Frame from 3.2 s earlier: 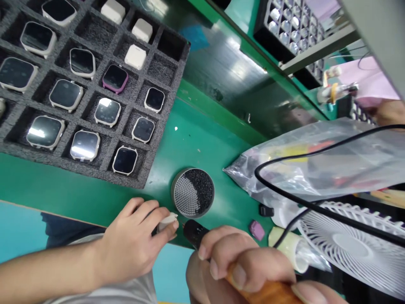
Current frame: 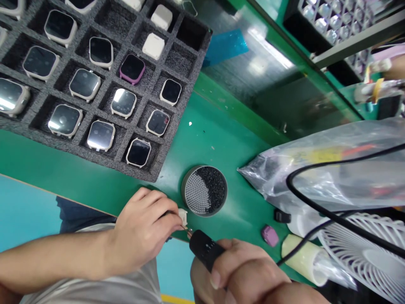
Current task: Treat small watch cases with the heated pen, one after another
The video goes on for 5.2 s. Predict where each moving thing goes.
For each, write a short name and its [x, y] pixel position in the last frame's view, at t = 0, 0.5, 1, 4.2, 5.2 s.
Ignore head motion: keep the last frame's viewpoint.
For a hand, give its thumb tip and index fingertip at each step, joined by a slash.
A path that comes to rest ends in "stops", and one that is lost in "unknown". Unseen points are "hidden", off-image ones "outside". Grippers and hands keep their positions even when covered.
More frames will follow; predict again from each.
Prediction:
orange and black corded pen tool: [234, 274] [240, 275] [245, 275] hidden [291, 262]
left hand: [182, 220]/[182, 222] [181, 227]/[186, 218] [178, 228]/[186, 220] [181, 230]/[187, 221] [169, 224]/[179, 220]

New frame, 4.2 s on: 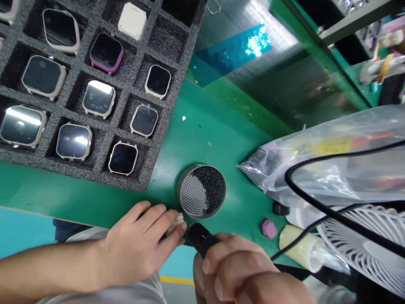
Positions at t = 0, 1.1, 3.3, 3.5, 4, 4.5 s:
orange and black corded pen tool: hidden [305, 297] hidden hidden [217, 259] hidden
left hand: [177, 238]/[183, 226] [163, 233]/[174, 226] [170, 232]/[183, 223] [171, 233]/[183, 223] [173, 233]/[182, 222] [172, 233]/[182, 219]

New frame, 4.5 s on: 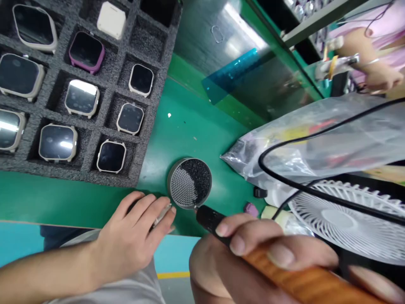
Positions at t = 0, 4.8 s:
left hand: [165, 224]/[174, 210] [127, 14]/[99, 6]

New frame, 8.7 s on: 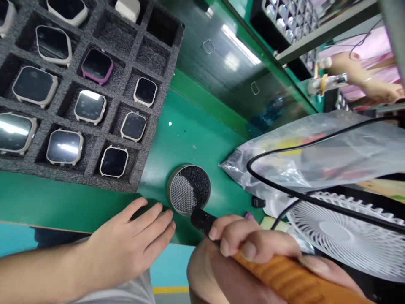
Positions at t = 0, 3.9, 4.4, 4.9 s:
orange and black corded pen tool: [278, 272] outside outside outside

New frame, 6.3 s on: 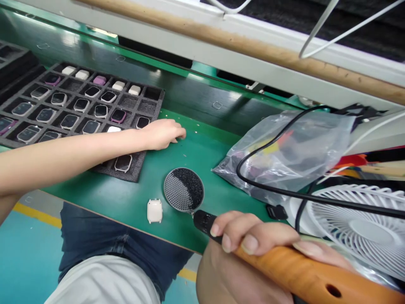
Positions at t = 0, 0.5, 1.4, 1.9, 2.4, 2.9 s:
orange and black corded pen tool: [285, 269] [286, 266] [276, 260] [272, 251] [275, 255] [277, 256]
left hand: [175, 140]/[180, 141] [177, 142]/[185, 146] [177, 144]/[183, 149] [178, 143]/[184, 149] [184, 164]/[195, 171] [189, 168]/[194, 171]

